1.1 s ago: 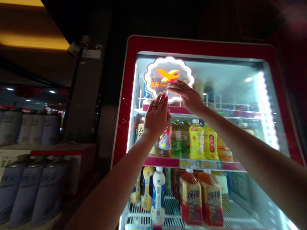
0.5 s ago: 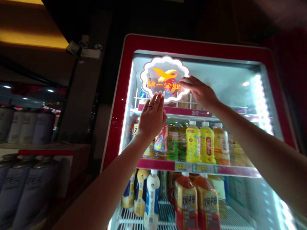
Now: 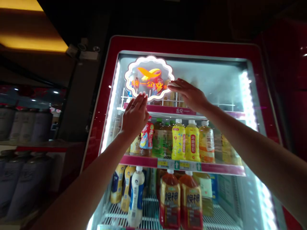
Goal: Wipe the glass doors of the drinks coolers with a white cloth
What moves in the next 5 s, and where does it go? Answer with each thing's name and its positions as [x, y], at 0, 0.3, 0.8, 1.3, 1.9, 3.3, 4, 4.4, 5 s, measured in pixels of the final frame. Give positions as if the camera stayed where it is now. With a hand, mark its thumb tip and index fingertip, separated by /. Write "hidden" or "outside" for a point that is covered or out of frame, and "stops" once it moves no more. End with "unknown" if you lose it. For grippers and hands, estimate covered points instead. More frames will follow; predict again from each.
white cloth: [173, 86] [171, 83] [179, 82] [193, 79] [194, 84] [194, 85] [201, 91] [209, 79] [215, 82]
left hand: [145, 110]/[151, 94] [168, 112]/[173, 98] [175, 115]/[183, 98] [174, 115]/[183, 99] [174, 114]/[183, 98] [181, 116]/[186, 99] [200, 119]/[204, 104] [199, 119]/[204, 104] [200, 119]/[206, 103]
right hand: [179, 93]/[165, 87] [180, 90]/[165, 82] [184, 89]/[172, 79] [196, 86]/[184, 78] [196, 92]/[185, 83] [202, 93]/[187, 84] [209, 97]/[193, 91] [215, 88]/[201, 77] [221, 91]/[206, 81]

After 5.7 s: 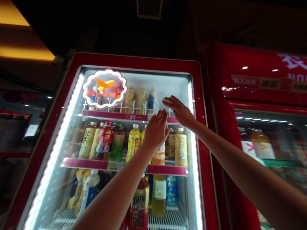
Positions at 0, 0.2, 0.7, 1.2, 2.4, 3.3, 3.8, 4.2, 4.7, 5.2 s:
white cloth: [167, 102] [178, 104] [191, 101] [191, 101] [188, 100] [192, 99] [192, 102] [197, 107] [198, 113] [197, 114]
left hand: [164, 125]/[169, 110] [164, 127]/[168, 112] [164, 127]/[169, 112] [164, 127]/[169, 112] [164, 127]/[169, 113] [186, 99]/[192, 93] [194, 104]/[196, 97] [196, 109]/[203, 100] [195, 115]/[207, 108] [194, 114]/[205, 111]
right hand: [174, 108]/[161, 102] [186, 110]/[172, 103] [197, 110]/[184, 100] [197, 111]/[184, 100] [191, 108]/[183, 99] [203, 117]/[196, 106] [208, 126]/[197, 117] [209, 127]/[199, 119] [211, 133]/[200, 125] [211, 135]/[199, 125]

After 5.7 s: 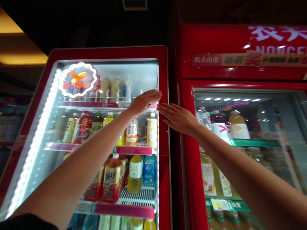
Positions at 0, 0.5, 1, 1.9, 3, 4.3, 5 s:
white cloth: [154, 102] [155, 99] [151, 101] [139, 98] [123, 94] [109, 95] [91, 97]
left hand: [152, 102]/[164, 96] [152, 97]/[163, 93] [145, 102]/[158, 96] [134, 98]/[143, 92] [123, 95]/[131, 87] [105, 95]/[114, 89] [88, 100]/[97, 91]
right hand: [164, 119]/[156, 109] [164, 119]/[155, 108] [165, 118]/[156, 109] [139, 114]/[142, 99] [126, 112]/[121, 94] [111, 107]/[109, 90] [104, 106]/[105, 93]

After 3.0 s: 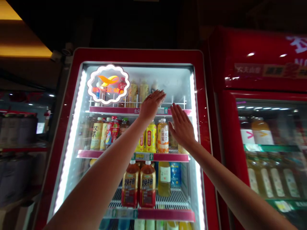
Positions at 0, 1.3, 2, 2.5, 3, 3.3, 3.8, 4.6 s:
white cloth: [160, 101] [145, 101] [125, 103] [118, 106] [109, 107] [111, 105] [103, 102] [81, 100]
left hand: [160, 102]/[169, 94] [140, 102]/[150, 95] [123, 107]/[132, 97] [116, 113]/[125, 103] [105, 114]/[114, 104] [105, 106]/[117, 98] [99, 103]/[108, 96] [77, 102]/[85, 94]
right hand: [169, 121]/[174, 105] [151, 115]/[155, 99] [140, 114]/[141, 99] [140, 114]/[140, 98] [138, 114]/[139, 100] [118, 119]/[118, 103] [112, 120]/[108, 105] [91, 122]/[86, 106]

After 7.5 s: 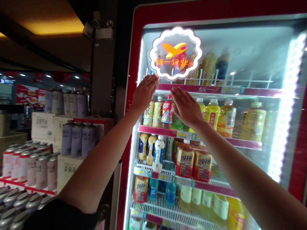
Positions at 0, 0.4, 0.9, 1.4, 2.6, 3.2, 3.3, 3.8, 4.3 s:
white cloth: [155, 84] [162, 84] [169, 87] [166, 83] [183, 88] hidden hidden hidden hidden
left hand: [156, 86]/[161, 78] [163, 88]/[169, 79] [169, 92]/[177, 82] [165, 88]/[170, 78] [180, 91]/[188, 81] [183, 99]/[197, 87] [182, 94]/[193, 81] [189, 92]/[203, 82] [203, 96]/[215, 87]
right hand: [174, 106]/[169, 91] [179, 107]/[175, 90] [182, 107]/[178, 89] [186, 105]/[185, 87] [187, 110]/[184, 93] [197, 112]/[192, 96] [198, 112]/[195, 94] [199, 115]/[194, 98] [231, 116]/[235, 97]

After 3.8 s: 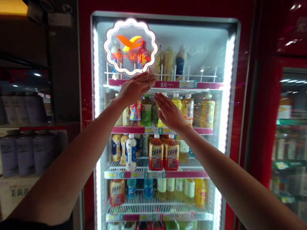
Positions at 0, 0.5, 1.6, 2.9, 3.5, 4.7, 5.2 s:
white cloth: hidden hidden [177, 80] [204, 93] [227, 90] [238, 94] [238, 101]
left hand: [148, 88]/[159, 77] [161, 92]/[171, 82] [174, 85]/[183, 75] [202, 92]/[215, 80] [225, 90]/[236, 82] [232, 97]/[253, 78] [212, 116]/[229, 101]
right hand: [160, 110]/[151, 94] [187, 108]/[185, 91] [207, 111]/[206, 96] [215, 116]/[216, 102] [233, 116]/[236, 103] [242, 94]/[235, 92] [246, 101]/[234, 95]

